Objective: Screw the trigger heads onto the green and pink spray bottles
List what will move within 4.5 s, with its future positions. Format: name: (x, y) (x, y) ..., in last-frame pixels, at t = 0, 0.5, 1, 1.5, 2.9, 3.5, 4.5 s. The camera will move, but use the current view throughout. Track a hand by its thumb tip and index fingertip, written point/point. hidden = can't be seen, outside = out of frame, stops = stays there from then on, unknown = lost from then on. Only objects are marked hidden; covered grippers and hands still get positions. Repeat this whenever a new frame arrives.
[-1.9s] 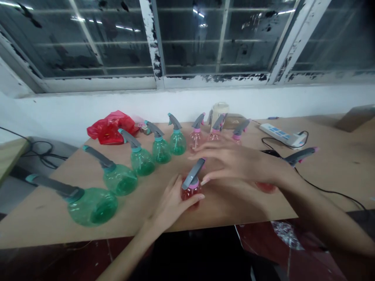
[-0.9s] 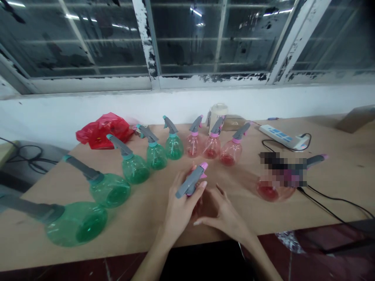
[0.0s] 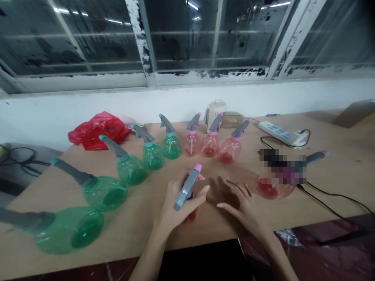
left hand: (206, 187)/(201, 182) (203, 189)/(201, 175) (201, 186)/(202, 174) (203, 188)/(197, 187) (197, 184)/(197, 177) (197, 184)/(197, 173) (199, 183)/(199, 178)
right hand: (219, 204)/(223, 183) (223, 204)/(227, 186) (223, 203)/(227, 186) (223, 203)/(227, 186) (228, 199)/(227, 186) stops

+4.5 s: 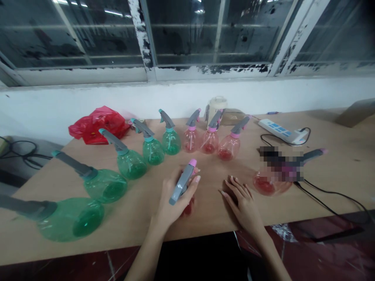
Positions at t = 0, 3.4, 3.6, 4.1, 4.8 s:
pink spray bottle with grey trigger head: (186, 195) (253, 157) (255, 154) (257, 152) (251, 157)
pink spray bottle with grey trigger head: (276, 177) (311, 197) (312, 197) (299, 197) (176, 196)
left hand: (196, 177)/(196, 172) (253, 172)/(241, 153) (255, 167)/(244, 147) (257, 167)/(243, 148) (177, 206)/(174, 176)
right hand: (224, 194)/(225, 182) (288, 193)/(305, 190) (287, 194)/(304, 189) (274, 194)/(288, 187) (175, 213)/(182, 188)

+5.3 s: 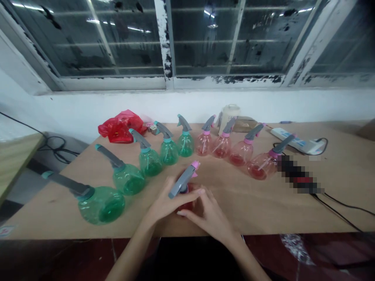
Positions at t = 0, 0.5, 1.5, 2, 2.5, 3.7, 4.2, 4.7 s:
pink spray bottle with grey trigger head: (186, 194) (186, 194) (189, 186) (190, 184) (191, 181) (192, 181) (192, 184) (192, 186)
left hand: (200, 190)/(198, 168) (198, 180)/(197, 172) (197, 169)/(192, 169) unknown
right hand: (181, 213)/(185, 192) (210, 188)/(207, 181) (265, 175)/(290, 165) (258, 170)/(278, 161) (300, 148)/(312, 140) (254, 138)/(250, 136) (260, 143)/(252, 126) (203, 209)/(203, 174)

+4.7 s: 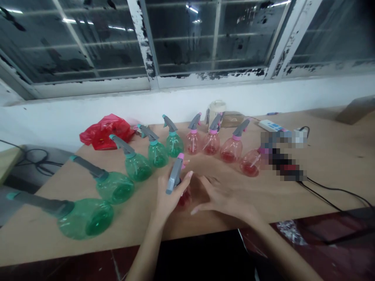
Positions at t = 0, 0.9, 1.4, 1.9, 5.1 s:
pink spray bottle with grey trigger head: (180, 189) (185, 190) (188, 188) (189, 189) (282, 183)
green spray bottle with grey trigger head: (80, 215) (80, 215) (80, 215) (80, 215) (78, 243)
left hand: (190, 174)/(186, 164) (195, 174)/(189, 165) (198, 172)/(194, 163) (198, 172)/(194, 162) (113, 234)/(80, 239)
right hand: (193, 211)/(192, 174) (178, 209)/(185, 179) (181, 204)/(189, 176) (181, 203)/(192, 177) unknown

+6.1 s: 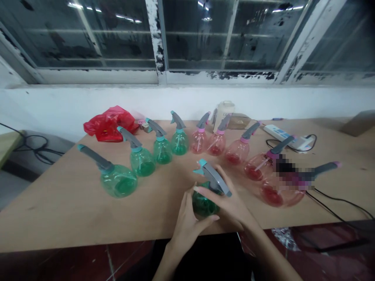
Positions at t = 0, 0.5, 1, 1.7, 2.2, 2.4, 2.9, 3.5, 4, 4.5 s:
left hand: (216, 215)/(199, 186) (216, 215)/(199, 185) (215, 215)/(199, 185) (215, 216)/(198, 185) (215, 216)/(199, 185) (215, 216)/(198, 184) (215, 216)/(198, 184) (215, 216)/(198, 184) (202, 214)/(184, 184) (171, 204)/(165, 189)
right hand: (197, 189)/(200, 167) (199, 181)/(197, 169) (198, 173)/(202, 181) (200, 179)/(199, 179) (196, 178)/(197, 176) (196, 174)/(202, 182) (200, 179)/(195, 171) (201, 179)/(196, 177) (196, 175)/(201, 179) (199, 180)/(198, 168)

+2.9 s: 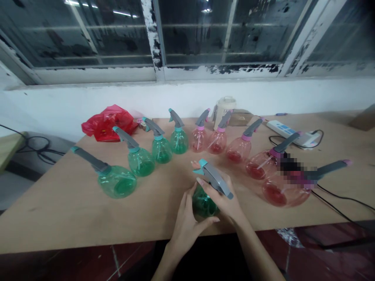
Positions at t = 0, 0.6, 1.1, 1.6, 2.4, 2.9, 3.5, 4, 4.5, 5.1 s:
green spray bottle with grey trigger head: (208, 196) (208, 196) (207, 195) (207, 196) (206, 194) (205, 194) (205, 195) (204, 199) (158, 218) (85, 224)
left hand: (215, 217)/(197, 184) (215, 217)/(197, 185) (202, 215)/(183, 184) (171, 205)/(164, 189) stops
right hand: (199, 180)/(193, 172) (199, 180)/(195, 178) (195, 176)/(200, 180) (197, 181)/(196, 168) (194, 177)/(197, 176) (195, 181)/(191, 170) (193, 181)/(193, 172) (193, 182)/(194, 176) (133, 218)/(138, 193) (105, 191)/(116, 167)

